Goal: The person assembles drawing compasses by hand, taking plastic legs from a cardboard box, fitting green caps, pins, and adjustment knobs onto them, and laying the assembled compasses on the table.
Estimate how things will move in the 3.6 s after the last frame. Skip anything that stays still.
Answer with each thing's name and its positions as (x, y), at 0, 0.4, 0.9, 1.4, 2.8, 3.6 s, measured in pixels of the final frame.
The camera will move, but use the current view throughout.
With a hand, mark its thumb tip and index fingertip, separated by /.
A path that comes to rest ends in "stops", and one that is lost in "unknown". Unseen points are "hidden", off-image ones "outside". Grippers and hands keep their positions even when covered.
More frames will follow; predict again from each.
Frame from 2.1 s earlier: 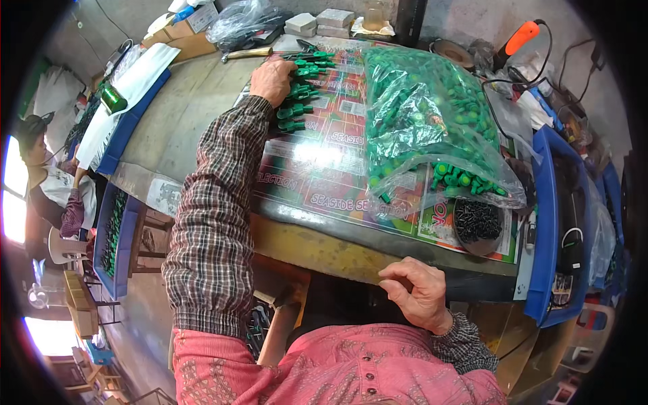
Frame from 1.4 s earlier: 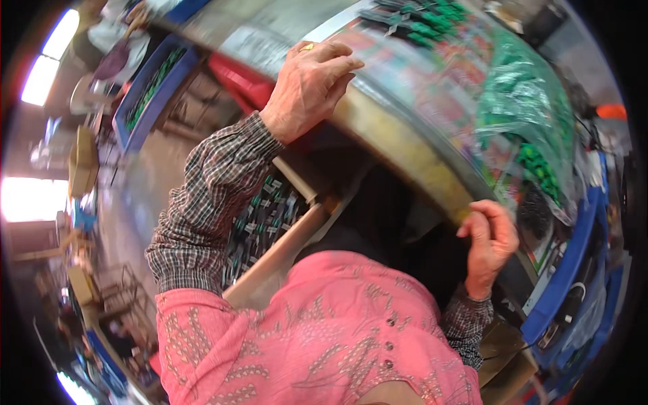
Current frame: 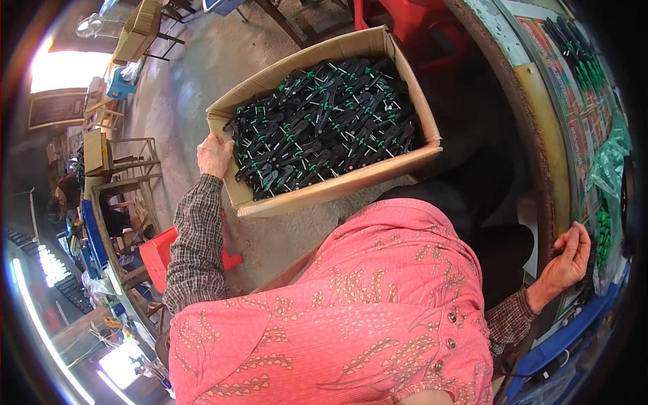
black compass legs with green adjustment wheel: hidden hidden (226, 119) (422, 165) (527, 267) (525, 270)
left hand: (230, 141)/(221, 143) (237, 154)/(231, 160) (223, 120)/(223, 123) (426, 139)/(425, 146) (543, 264)/(539, 263) (540, 268)/(535, 265)
right hand: (575, 230)/(577, 221) (575, 236)/(579, 227) (576, 236)/(578, 227) (513, 236)/(521, 227) (583, 303)/(590, 306) (588, 302)/(589, 303)

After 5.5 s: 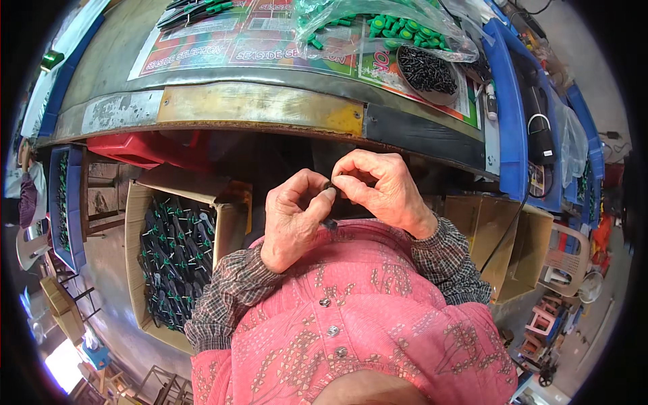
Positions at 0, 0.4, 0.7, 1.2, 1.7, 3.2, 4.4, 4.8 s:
black compass legs with green adjustment wheel: (323, 211) (312, 208) (312, 207) (317, 207) (318, 207) (319, 213) (316, 199) (301, 196)
small black disc with metal pin: (330, 185) (321, 174) (319, 172) (320, 173) (320, 174) (326, 185) (326, 167) (309, 165)
left hand: (330, 191)/(329, 194) (319, 182)/(321, 183) (314, 180)/(320, 177) (311, 180)/(320, 176) (312, 182)/(319, 176) (321, 191)/(325, 189) (321, 181)/(322, 180) (307, 174)/(308, 175)
right hand: (340, 182)/(338, 178) (326, 219)/(330, 196) (321, 208)/(322, 191) (322, 195)/(321, 196) (321, 194)/(321, 197) (327, 171)/(322, 173) (356, 126)/(357, 120) (420, 28)/(416, 23)

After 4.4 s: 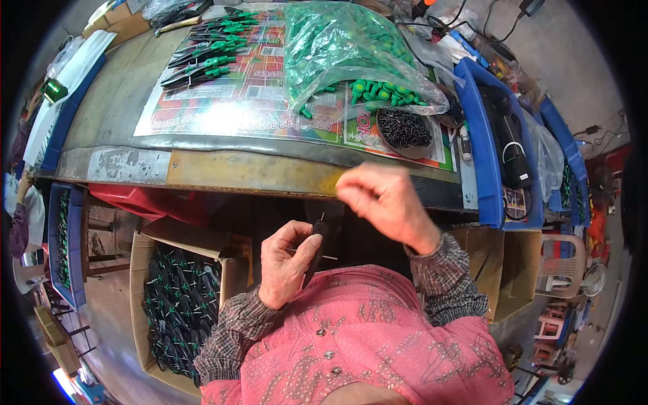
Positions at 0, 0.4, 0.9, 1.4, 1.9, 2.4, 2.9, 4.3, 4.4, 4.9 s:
black compass legs with green adjustment wheel: (315, 253) (302, 251) (301, 251) (302, 253) (304, 255) (308, 258) (316, 271) (315, 268) (315, 268) (322, 280)
green compass cap: hidden hidden hidden hidden hidden (344, 194) (342, 234) (338, 251) (337, 248) (333, 247)
small black disc with metal pin: (321, 226) (307, 224) (307, 224) (308, 226) (308, 228) (313, 232) (325, 247) hidden hidden hidden
left hand: (318, 238)/(318, 237) (305, 232)/(306, 233) (305, 232)/(306, 233) unknown
right hand: (345, 191)/(346, 185) (397, 87)/(394, 83) (398, 89)/(390, 74) (391, 91)/(389, 82) (383, 91)/(381, 78) (354, 196)/(345, 182) (346, 234)/(341, 222) (340, 256)/(335, 242) (338, 248)/(333, 240) (331, 232)/(328, 240)

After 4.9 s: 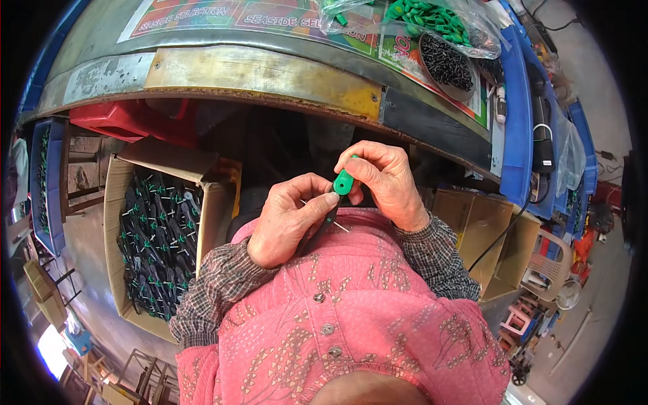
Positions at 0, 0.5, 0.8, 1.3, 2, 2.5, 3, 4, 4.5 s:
black compass legs with green adjustment wheel: (325, 221) (325, 217) (326, 212) (315, 200) (318, 193) (321, 198) (322, 203) (312, 183) (318, 180)
green compass cap: (344, 180) (340, 179) (341, 172) (331, 157) (333, 151) (336, 149) (341, 152) (334, 144) (336, 146)
left hand: (334, 196)/(336, 199) (334, 193)/(333, 196) (335, 188)/(336, 188) (325, 177)/(325, 173) (328, 170)/(328, 169) (332, 171)/(332, 168) (333, 176)/(332, 169) (322, 170)/(321, 156) (326, 171)/(327, 164)
right hand: (346, 160)/(340, 170) (344, 159)/(337, 170) (344, 155)/(337, 164) (436, 102)/(445, 90) (437, 99)/(448, 86) (428, 110)/(433, 107) (344, 175)/(353, 165) (332, 158)/(342, 145) (330, 160)/(328, 153)

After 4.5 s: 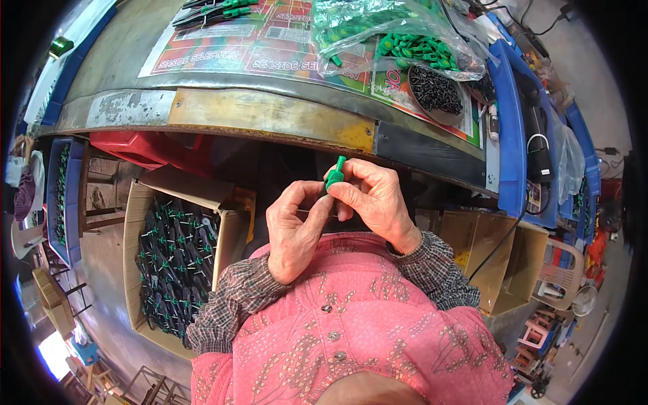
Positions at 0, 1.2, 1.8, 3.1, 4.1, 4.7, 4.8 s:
black compass legs with green adjustment wheel: (320, 208) (315, 207) (312, 206) (200, 35) hidden hidden hidden
green compass cap: (335, 176) (332, 176) (330, 175) (227, 23) hidden hidden hidden
left hand: (327, 199)/(328, 193) (324, 199)/(323, 192) (325, 200)/(318, 188) (205, 42)/(211, 24) (133, 243)/(131, 233) (168, 256)/(157, 262) (169, 254)/(158, 261)
right hand: (330, 189)/(329, 183) (325, 191)/(327, 184) (321, 188)/(326, 186) (341, 137)/(340, 128) (356, 121)/(351, 110) stops

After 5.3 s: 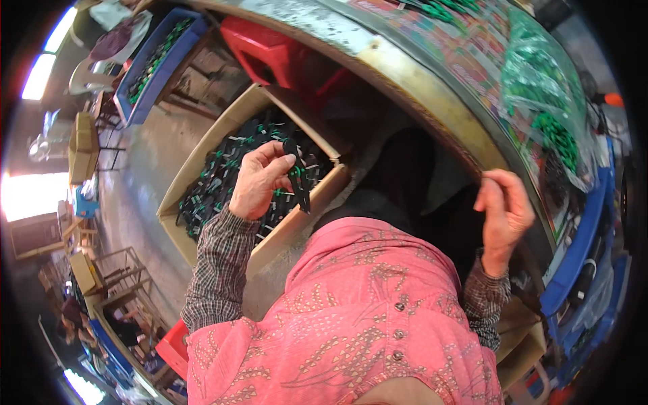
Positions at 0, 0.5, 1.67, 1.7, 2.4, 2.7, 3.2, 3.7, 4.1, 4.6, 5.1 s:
black compass legs with green adjustment wheel: (298, 174) (431, 204) (442, 207) (442, 207) (448, 213) (454, 213) (449, 212) (452, 217) (447, 222) (452, 226) (446, 234)
small black disc with metal pin: hidden hidden hidden hidden hidden hidden hidden hidden hidden (504, 217) (470, 218)
left hand: (293, 158)/(295, 156) (433, 188)/(437, 181) (442, 196)/(450, 185) (442, 196)/(450, 185) (455, 197)/(459, 198) (463, 201)/(464, 201) (457, 202)/(460, 202) (463, 208)/(461, 206) (459, 213)/(458, 211) (463, 219)/(464, 215) (460, 229)/(465, 219)
right hand: (483, 182)/(484, 175) (427, 208)/(429, 202) (436, 212)/(441, 202) (436, 213)/(441, 202) (542, 209)/(546, 208) (577, 199)/(578, 199) (572, 188)/(574, 187) (579, 192)/(578, 193) (582, 193)/(583, 195) (512, 222)/(515, 214) (477, 223)/(482, 215)

